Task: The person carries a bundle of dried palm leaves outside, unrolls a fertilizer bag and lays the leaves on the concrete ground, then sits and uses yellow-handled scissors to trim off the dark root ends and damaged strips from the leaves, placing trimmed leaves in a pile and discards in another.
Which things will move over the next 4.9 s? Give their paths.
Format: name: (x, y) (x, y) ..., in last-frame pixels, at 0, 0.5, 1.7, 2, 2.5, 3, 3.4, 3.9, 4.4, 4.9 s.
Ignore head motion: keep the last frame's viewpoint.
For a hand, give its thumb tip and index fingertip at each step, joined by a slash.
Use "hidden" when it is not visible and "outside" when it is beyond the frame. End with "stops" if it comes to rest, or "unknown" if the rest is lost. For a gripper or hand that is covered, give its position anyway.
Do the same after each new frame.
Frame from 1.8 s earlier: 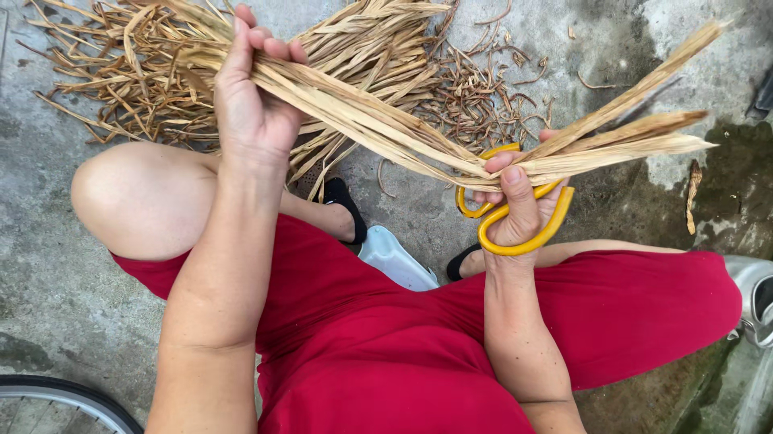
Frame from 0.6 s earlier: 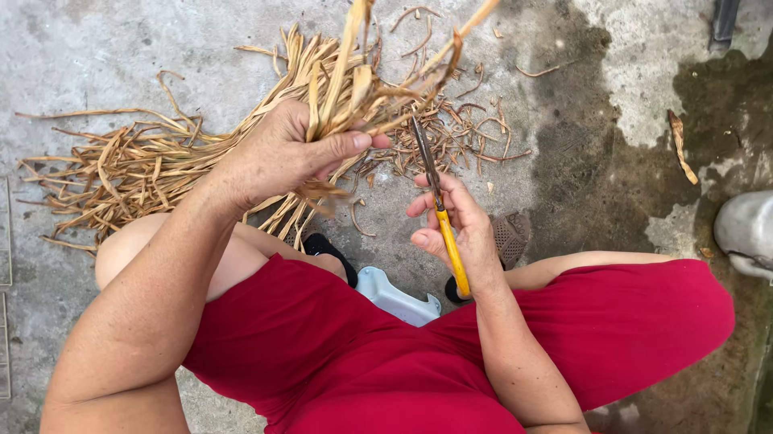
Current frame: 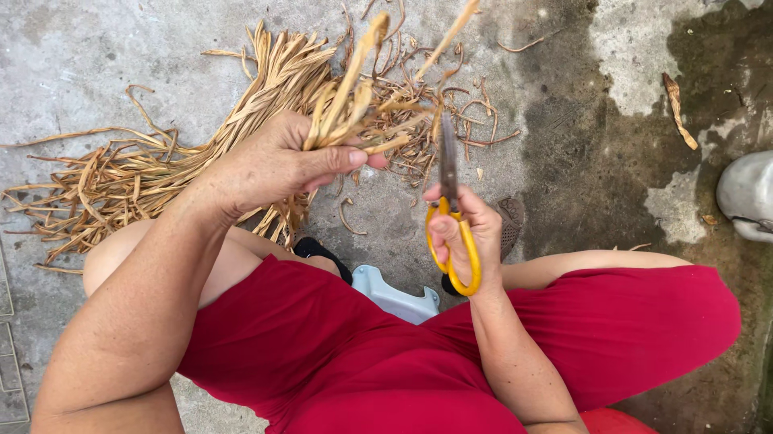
yellow-handled scissors: (449, 200) (454, 220) (504, 186) (426, 208) (370, 246) (387, 221) (389, 224) (387, 221) (382, 218) (371, 219)
bunch of pale dried palm leaves: (324, 139) (357, 154) (269, 166) (240, 169) (225, 163) (283, 172) (299, 168) (301, 174) (266, 167) (238, 177)
left hand: (366, 159)/(382, 164) (389, 176)/(398, 169) (262, 183)/(309, 184) (204, 171)/(279, 183) (191, 154)/(273, 160) (274, 182)/(332, 188) (286, 173)/(343, 182) (294, 176)/(344, 191) (243, 159)/(314, 177) (211, 163)/(294, 177)
right hand: (429, 220)/(429, 197) (408, 240)/(449, 186) (508, 191)/(479, 175) (428, 217)/(405, 196) (391, 261)/(345, 249) (409, 233)/(361, 219) (396, 237)/(363, 225) (393, 234)/(359, 220) (392, 214)/(365, 223) (391, 215)/(352, 221)

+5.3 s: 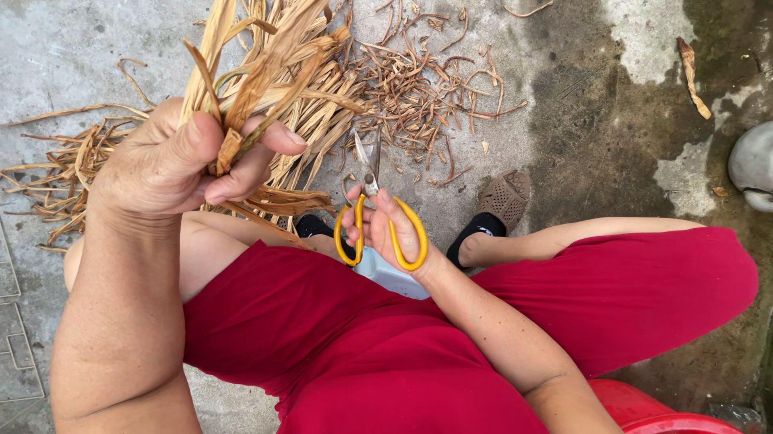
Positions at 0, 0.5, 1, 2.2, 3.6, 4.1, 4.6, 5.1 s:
yellow-handled scissors: (372, 193) (395, 163) (409, 155) (384, 152) (374, 156) (416, 164) (640, 93) (730, 102)
bunch of pale dried palm leaves: (230, 139) (256, 136) (252, 138) (281, 153) (281, 92) (394, 104) (526, 117) (475, 107)
left hand: (196, 124)/(290, 148) (233, 125)/(311, 151) (228, 127)/(307, 156) (264, 143)/(335, 181) (277, 60)/(326, 74) (389, 55)/(413, 63) (509, 206)/(533, 150) (476, 159)/(481, 168)
right hand: (390, 188)/(355, 195) (414, 153)/(382, 169) (417, 153)/(394, 162) (396, 150)/(368, 161) (340, 208)/(362, 143) (380, 178)/(393, 139) (601, 49)/(605, 55) unknown

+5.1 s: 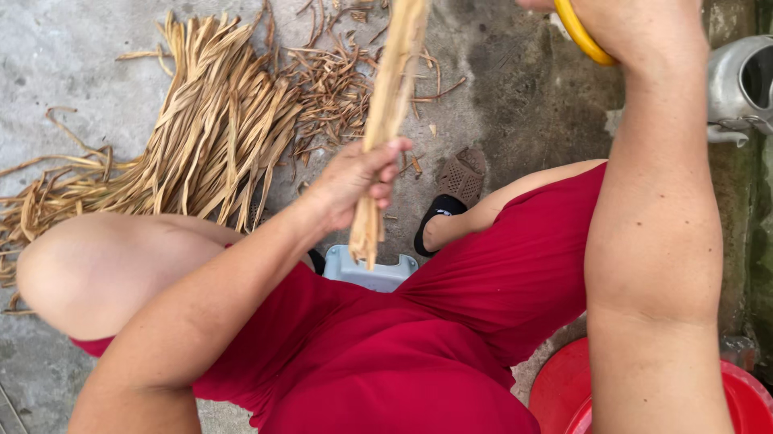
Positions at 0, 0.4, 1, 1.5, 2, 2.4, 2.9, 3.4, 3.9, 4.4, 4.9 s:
yellow-handled scissors: (606, 39) (672, 33) (717, 27) (701, 42) (682, 7) (662, 44) outside outside outside outside outside
bunch of pale dried palm leaves: (393, 90) (376, 19) outside (469, 30) stops
bunch of brown-ended dried palm leaves: hidden hidden hidden hidden hidden hidden hidden (194, 116) (182, 100) (81, 33) (326, 93)
left hand: (400, 142)/(411, 150) outside (527, 40)/(513, 26) (463, 121)/(451, 104) (362, 64)/(360, 50) (167, 50)/(164, 38) (184, 93)/(181, 89) (213, 107)/(193, 91) (208, 97)/(178, 85) outside (347, 118)/(367, 139)

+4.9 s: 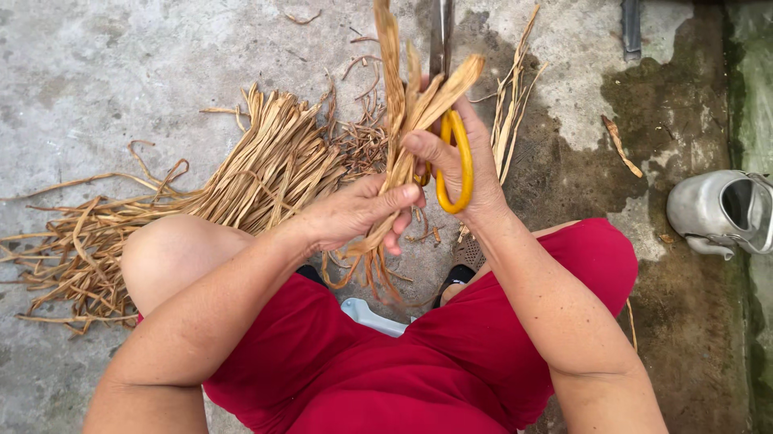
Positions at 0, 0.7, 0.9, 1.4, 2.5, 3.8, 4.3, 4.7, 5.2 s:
yellow-handled scissors: (447, 108) (490, 99) (445, 144) (428, 162) (428, 170) (474, 124) (479, 118) (463, 128) (481, 124)
bunch of brown-ended dried palm leaves: (401, 169) (338, 131) (312, 114) (328, 124) (334, 133) (363, 163) (376, 174) (367, 164) (375, 180)
left hand: (414, 189)/(421, 207) (367, 109)/(368, 108) (336, 90)/(334, 85) (362, 105)/(350, 99) (367, 124)/(359, 121) (391, 155)/(396, 170) (405, 185)/(418, 187) (399, 160)/(412, 159) (405, 178)/(426, 182)
right hand: (408, 136)/(420, 91) (460, 120)/(468, 75) (422, 163)/(418, 124) (409, 183)/(404, 155) (400, 194)/(409, 160) (441, 138)/(454, 102) (439, 138)/(460, 98) (424, 151)/(442, 109) (450, 131)/(472, 90)

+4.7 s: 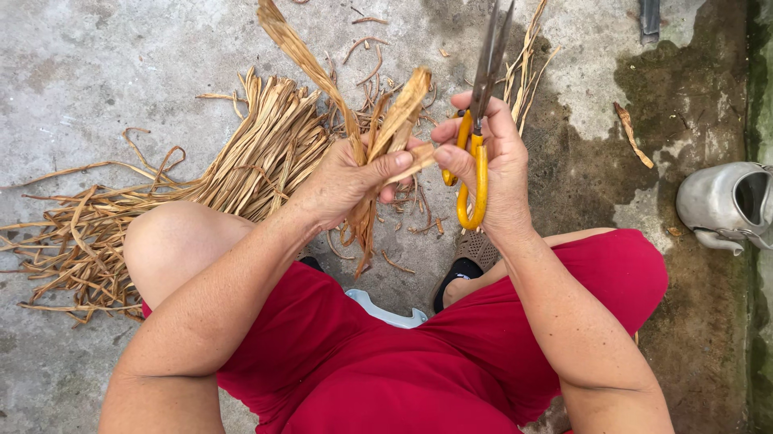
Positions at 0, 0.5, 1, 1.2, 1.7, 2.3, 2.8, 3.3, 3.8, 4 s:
yellow-handled scissors: (475, 127) (495, 122) (423, 164) (465, 136) (500, 132) (471, 162) (465, 130) (472, 122) (494, 120) (488, 120)
bunch of brown-ended dried palm leaves: (372, 163) (380, 180) (389, 173) (384, 178) (354, 153) (347, 155) (361, 162) (400, 171) (393, 167) (386, 156)
left hand: (406, 158)/(419, 156) (412, 178)/(434, 181) (418, 189)/(422, 195) (413, 186)/(427, 182) (381, 145)/(398, 129) (381, 149)/(391, 166) (390, 153)/(395, 176) (422, 180)/(419, 177) (412, 143)/(413, 160) (417, 146)/(414, 148)
right hand: (432, 151)/(453, 105) (461, 129)/(487, 85) (417, 171)/(423, 135) (439, 144)/(454, 107) (457, 145)/(480, 103) (433, 184)/(451, 147) (431, 159)/(446, 120) (423, 142)/(462, 93) (447, 133)/(474, 97) (440, 132)/(469, 99)

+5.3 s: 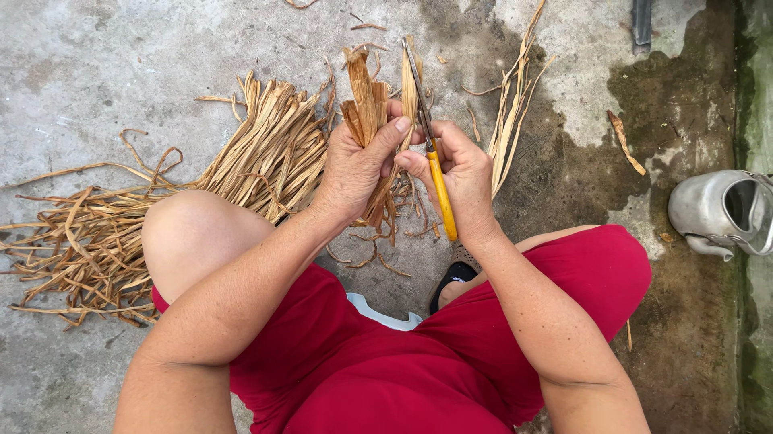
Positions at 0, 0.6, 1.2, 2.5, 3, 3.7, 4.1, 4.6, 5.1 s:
yellow-handled scissors: (431, 149) (458, 124) (469, 134) (629, 87) (430, 190) (426, 202) (442, 155) (458, 153) (444, 160)
bunch of brown-ended dried palm leaves: (380, 142) (378, 149) (392, 169) (491, 120) (329, 115) (260, 88) (302, 96) (313, 119) (334, 135)
left hand: (400, 122)/(404, 111) (399, 134)/(411, 130) (416, 179)/(421, 177) (401, 135)/(406, 153) (291, 25)/(307, 11) outside/(279, 4) (322, 79)/(342, 86) (334, 104)/(360, 109) (353, 127)/(372, 133)
right hand: (398, 157)/(412, 133) (418, 137)/(436, 111) (438, 149)/(452, 90) (584, 76)/(634, 55) (403, 212)/(408, 169) (398, 227)/(406, 177) (417, 174)/(425, 136) (422, 169)/(438, 135) (411, 179)/(427, 145)

